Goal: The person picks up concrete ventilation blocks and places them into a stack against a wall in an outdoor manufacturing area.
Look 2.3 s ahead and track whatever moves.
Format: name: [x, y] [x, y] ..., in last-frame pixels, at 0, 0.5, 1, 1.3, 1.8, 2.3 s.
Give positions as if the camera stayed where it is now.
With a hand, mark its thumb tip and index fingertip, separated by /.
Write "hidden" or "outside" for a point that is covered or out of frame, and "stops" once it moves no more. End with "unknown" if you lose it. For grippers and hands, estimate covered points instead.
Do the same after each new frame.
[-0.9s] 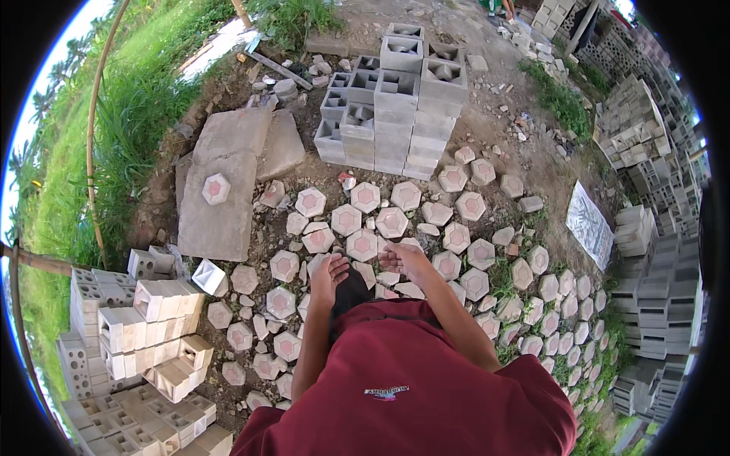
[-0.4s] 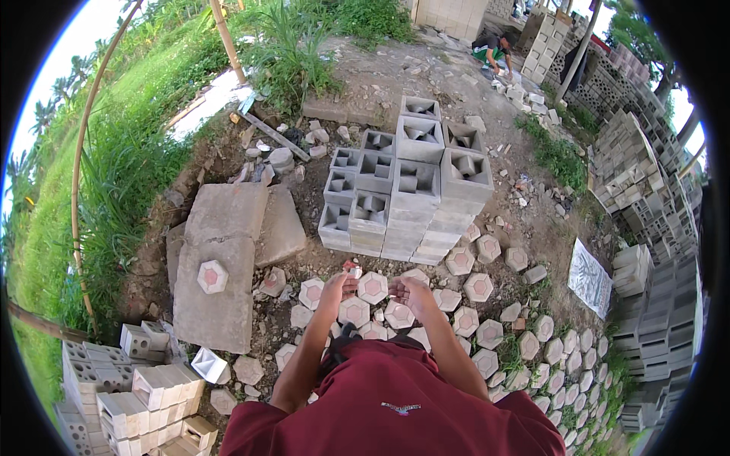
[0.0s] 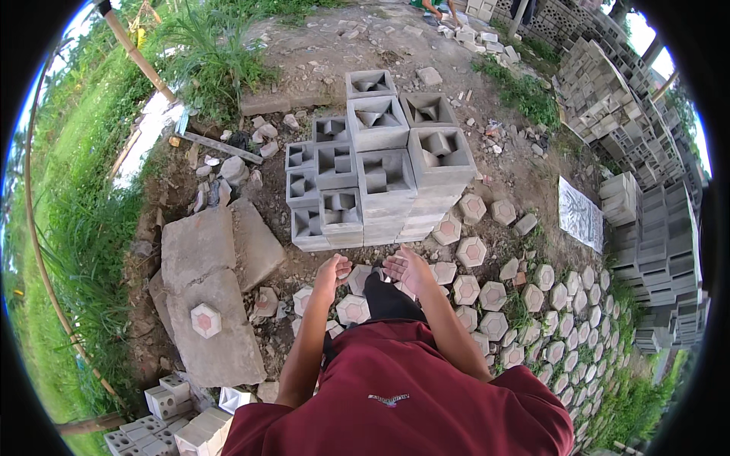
left hand: [336, 255]/[347, 260] [345, 190]/[352, 204] [348, 183]/[354, 197] [349, 184]/[363, 193] stops
right hand: [405, 246]/[396, 252] [403, 190]/[414, 207] [406, 196]/[410, 206] stops

